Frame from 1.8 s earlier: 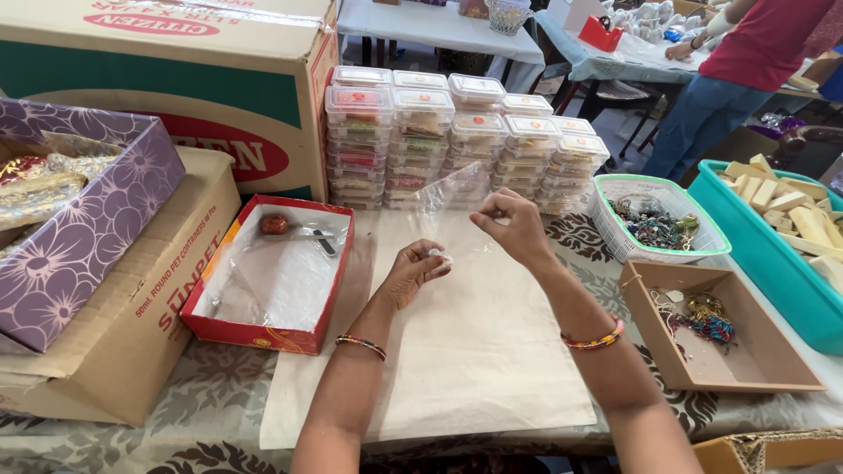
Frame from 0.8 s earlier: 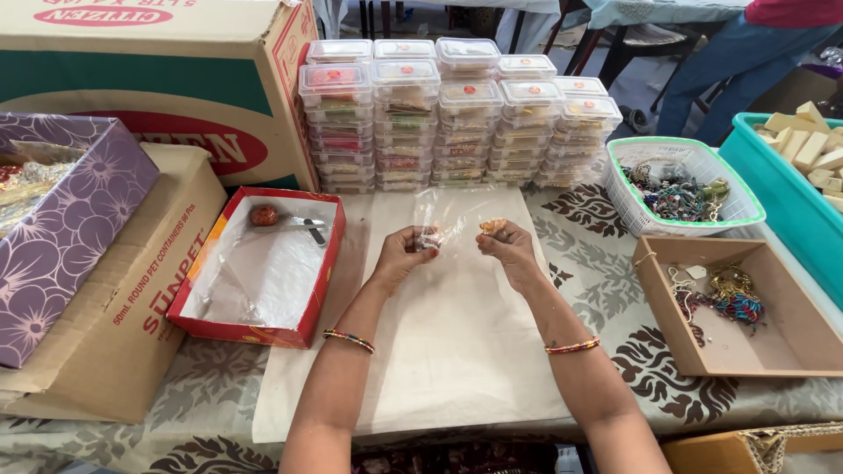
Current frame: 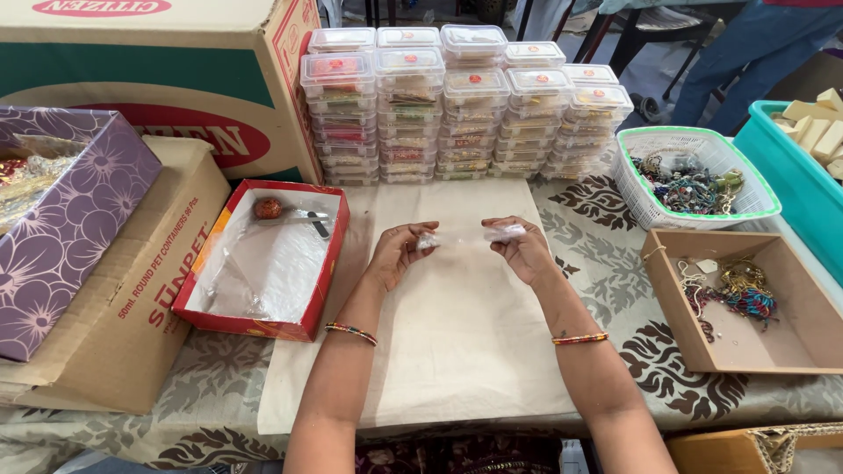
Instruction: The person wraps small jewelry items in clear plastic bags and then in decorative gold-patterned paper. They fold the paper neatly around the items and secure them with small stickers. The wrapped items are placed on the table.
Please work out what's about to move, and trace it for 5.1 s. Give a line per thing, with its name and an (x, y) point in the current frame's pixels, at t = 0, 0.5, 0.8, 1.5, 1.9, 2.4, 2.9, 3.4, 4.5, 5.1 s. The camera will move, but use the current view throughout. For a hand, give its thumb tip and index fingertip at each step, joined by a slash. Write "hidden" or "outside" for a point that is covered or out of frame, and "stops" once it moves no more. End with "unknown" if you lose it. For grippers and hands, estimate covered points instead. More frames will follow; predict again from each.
small clear plastic bag with silver jewelry: (464, 236) (455, 236) (462, 241) (466, 261) (464, 266) (462, 262) (463, 227) (457, 242) stops
left hand: (416, 234)/(429, 231) (424, 238)/(423, 240) (439, 269)/(435, 239) (436, 271)/(435, 254) (439, 274)/(430, 269) (448, 280)/(444, 270) (465, 257)/(462, 253) (457, 247)/(459, 247) (443, 233)/(450, 232) (454, 249)/(451, 236)
right hand: (503, 230)/(494, 223) (489, 237)/(489, 235) (495, 243)/(493, 237) (494, 244)/(492, 236) (496, 265)/(486, 248) (483, 272)/(474, 249) (488, 232)/(487, 212) (469, 242)/(468, 237) (465, 243)/(461, 242) (462, 242)/(455, 246)

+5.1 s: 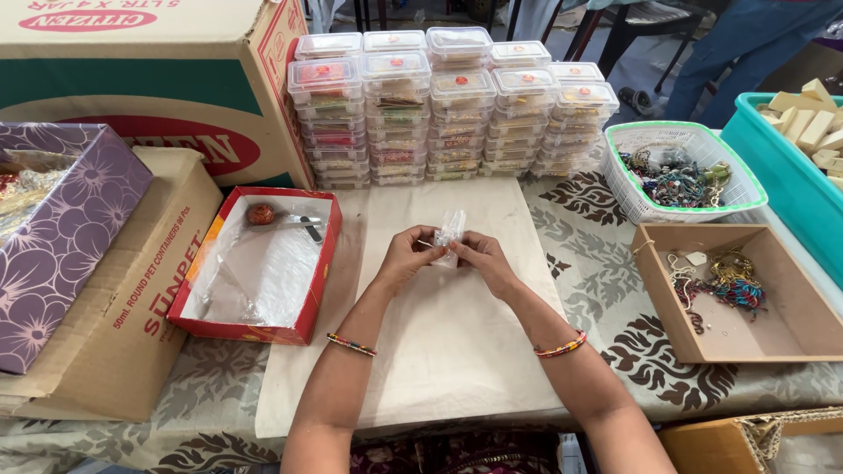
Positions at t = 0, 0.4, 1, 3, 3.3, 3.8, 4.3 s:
small clear plastic bag with silver jewelry: (449, 240) (446, 248) (448, 259) (456, 262) stops
left hand: (446, 249)/(443, 236) (445, 253)/(442, 241) (438, 247)/(440, 244) outside (16, 264)/(24, 241) (7, 264)/(10, 240) outside
right hand: (454, 242)/(448, 246) (455, 244)/(450, 240) (459, 249)/(450, 244) (455, 266)/(452, 255) stops

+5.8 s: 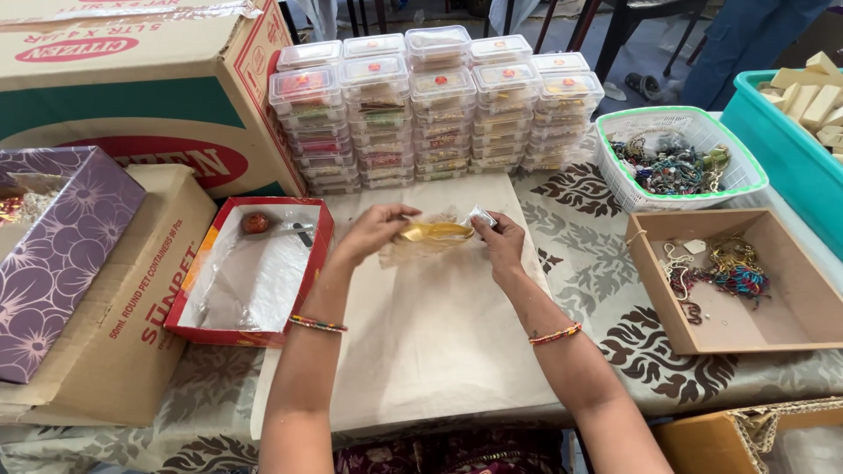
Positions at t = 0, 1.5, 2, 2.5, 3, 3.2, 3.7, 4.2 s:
small clear plastic bag with silver jewelry: (481, 217) hidden (435, 252) (467, 223) (437, 252) (429, 252) hidden hidden
gold-patterned sheer pouch: (427, 237) (417, 266) (419, 275) (418, 236) (404, 229) stops
left hand: (406, 225)/(418, 216) (412, 254)/(415, 228) (413, 237)/(404, 231) (422, 261)/(427, 256) (414, 266)/(412, 238) (419, 273)/(422, 240) (422, 276)/(426, 241) (406, 277)/(416, 246)
right hand: (474, 219)/(477, 214) (430, 260)/(427, 248) (428, 262)/(425, 254) (461, 225)/(465, 215) (437, 255)/(438, 248) (437, 258)/(433, 255) (435, 269)/(433, 266) (426, 277)/(419, 268)

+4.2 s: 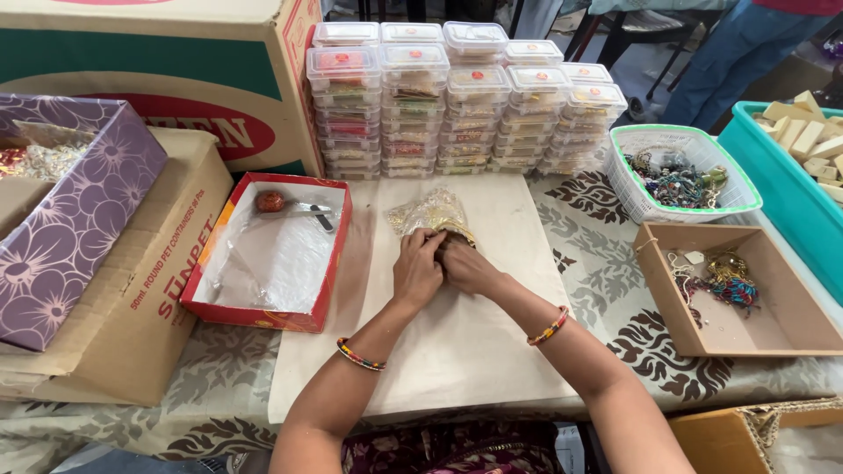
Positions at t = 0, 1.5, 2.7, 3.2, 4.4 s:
gold-patterned sheer pouch: (432, 217) (435, 242) (440, 237) (443, 226) (445, 241)
left hand: (433, 264)/(445, 234) (400, 234)/(380, 223) (408, 240)/(408, 238) (416, 248)/(417, 236) (414, 247)/(404, 242)
right hand: (445, 266)/(438, 257) (418, 247)/(409, 229) (466, 236)/(478, 228) (472, 226)/(477, 212) (477, 241)/(476, 243)

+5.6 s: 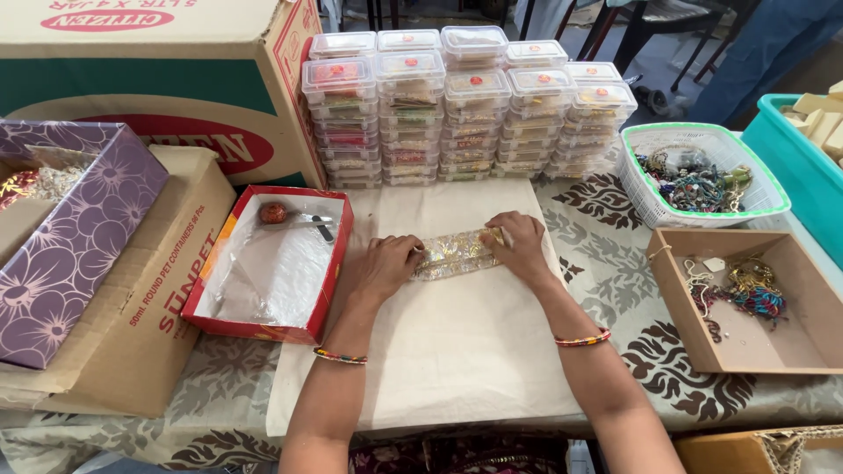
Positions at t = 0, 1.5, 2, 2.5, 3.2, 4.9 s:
gold-patterned sheer pouch: (456, 254) (436, 244) (446, 251) (450, 265) stops
left hand: (421, 258)/(419, 253) (429, 248)/(423, 229) (426, 240)/(427, 243) (438, 262)/(438, 255) (421, 257)/(431, 253) (450, 280)/(441, 270)
right hand: (485, 240)/(487, 232) (433, 284)/(434, 277) (455, 257)/(455, 249) (455, 259)/(452, 247) (462, 250)/(456, 254) unknown

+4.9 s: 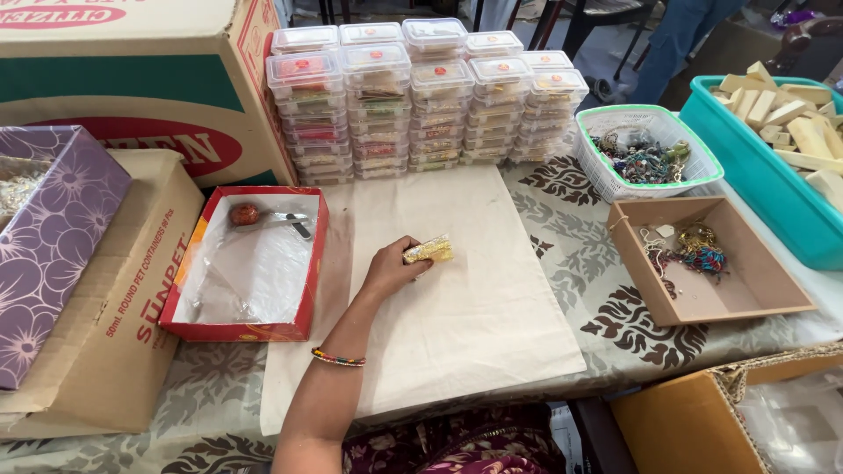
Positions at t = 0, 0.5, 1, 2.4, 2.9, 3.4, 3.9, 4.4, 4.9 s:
gold-patterned sheer pouch: (428, 250) (429, 248) (419, 236) (417, 226) (432, 247) stops
left hand: (433, 264)/(423, 254) (433, 261)/(423, 254) (424, 247)/(414, 240) (421, 236)/(413, 231) (432, 256)/(429, 242) (431, 256)/(427, 236) (414, 255)/(424, 245) (413, 255)/(424, 247) (429, 268)/(425, 255)

